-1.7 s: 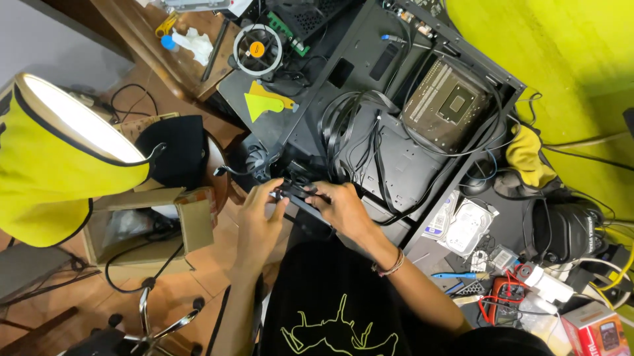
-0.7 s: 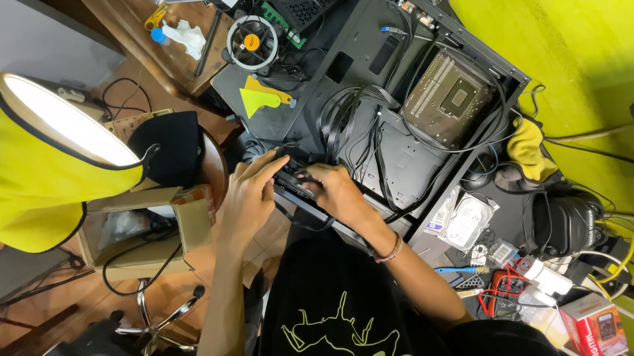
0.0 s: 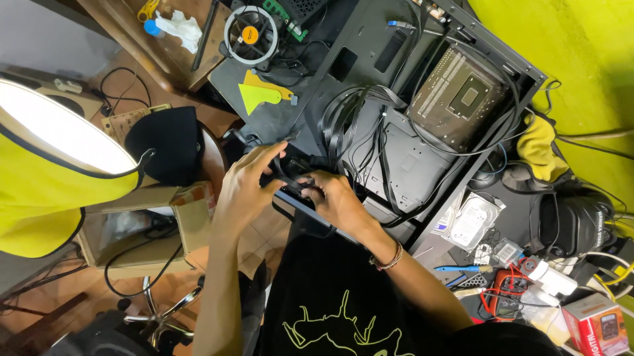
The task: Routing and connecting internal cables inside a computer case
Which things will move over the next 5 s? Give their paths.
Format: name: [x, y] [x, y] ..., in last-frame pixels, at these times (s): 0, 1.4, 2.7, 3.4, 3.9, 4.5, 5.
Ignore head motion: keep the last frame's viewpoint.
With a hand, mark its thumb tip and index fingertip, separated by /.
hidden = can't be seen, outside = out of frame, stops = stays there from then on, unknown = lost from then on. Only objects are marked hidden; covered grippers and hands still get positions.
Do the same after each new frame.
black power cable bundle: [293, 179] [276, 182] [318, 183] [320, 182] [318, 187] [318, 182] [321, 182]
left hand: [284, 185]/[289, 143] [266, 185]/[261, 178] [298, 186]/[290, 165] [310, 184]/[307, 182] [313, 191]/[302, 171] [311, 183]/[301, 170] [312, 184]/[303, 170]
right hand: [301, 192]/[298, 188] [286, 183]/[285, 184] [322, 216]/[337, 199] [315, 206]/[330, 181] [318, 242]/[328, 187] [313, 230]/[322, 181] [316, 229]/[322, 181]

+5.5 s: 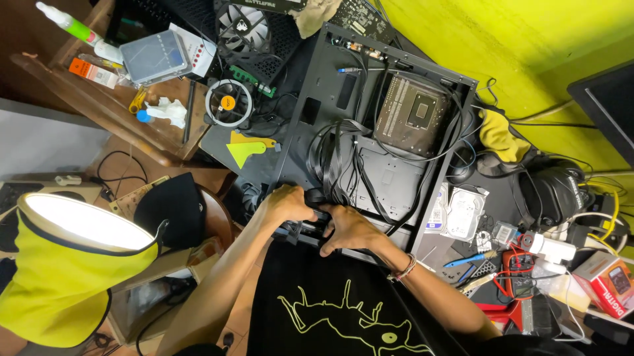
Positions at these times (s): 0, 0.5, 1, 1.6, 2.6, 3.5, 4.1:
black power cable bundle: [318, 210] [318, 208] [316, 208] [318, 213] [293, 226] [295, 223] [287, 223]
left hand: [315, 218]/[299, 204] [324, 227]/[298, 210] [328, 225]/[299, 210] [313, 234]/[298, 217] [298, 220]/[285, 206] [273, 231]/[275, 227] [269, 234]/[275, 223]
right hand: [324, 257]/[320, 212] [323, 255]/[322, 215] [322, 253]/[323, 229] [323, 254]/[322, 228] [300, 248]/[293, 227] [310, 232]/[304, 215] [295, 232]/[295, 226]

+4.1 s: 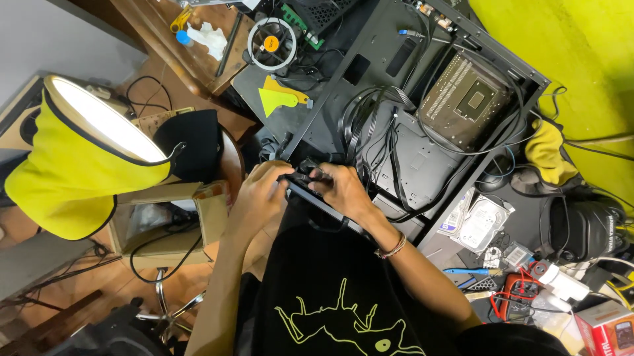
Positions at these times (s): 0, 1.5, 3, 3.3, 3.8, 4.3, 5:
black power cable bundle: [303, 178] [299, 170] [305, 172] [303, 172] [304, 183] [316, 199] [320, 200]
left hand: [282, 184]/[292, 174] [280, 192]/[290, 179] [289, 193]/[288, 188] [288, 197]/[288, 191] [301, 190]/[300, 185] [309, 216]/[315, 198] [321, 228]/[321, 209]
right hand: [309, 190]/[310, 184] [311, 191]/[313, 189] [313, 191]/[307, 182] [310, 191]/[304, 186] [316, 195]/[311, 196] [335, 203]/[327, 196] [334, 202]/[340, 194]

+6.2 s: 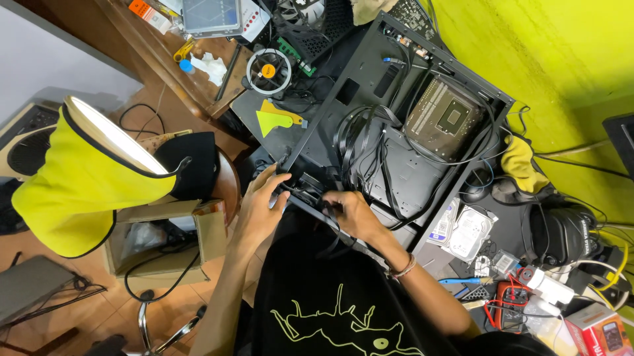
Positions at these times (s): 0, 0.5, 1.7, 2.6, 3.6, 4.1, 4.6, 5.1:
left hand: [285, 194]/[289, 176] [298, 209]/[287, 192] [322, 217]/[313, 223] [290, 200]/[296, 177] [295, 196]/[295, 196] [295, 186]/[294, 184] [302, 175]/[291, 182] [291, 187]/[300, 172]
right hand: [326, 212]/[325, 212] [311, 193]/[312, 185] [310, 199]/[309, 185] [316, 196]/[310, 188] [315, 201]/[319, 206] [304, 195]/[322, 203] [318, 210]/[331, 209] [312, 203]/[314, 206]

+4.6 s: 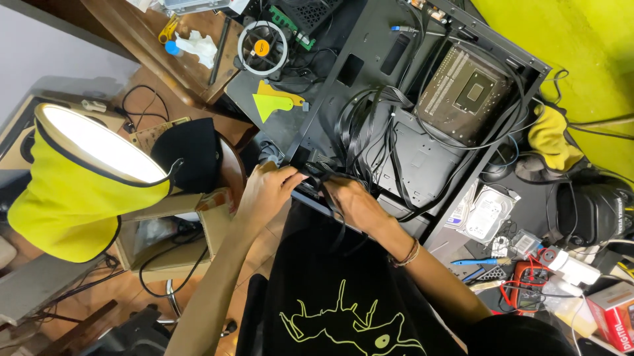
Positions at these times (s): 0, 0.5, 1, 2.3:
left hand: [303, 175]/[292, 181] [293, 187]/[301, 170] [286, 197]/[297, 176] [293, 185]/[299, 170]
right hand: [322, 210]/[337, 208] [317, 200]/[319, 202] [316, 200]/[320, 202] [323, 191]/[310, 189]

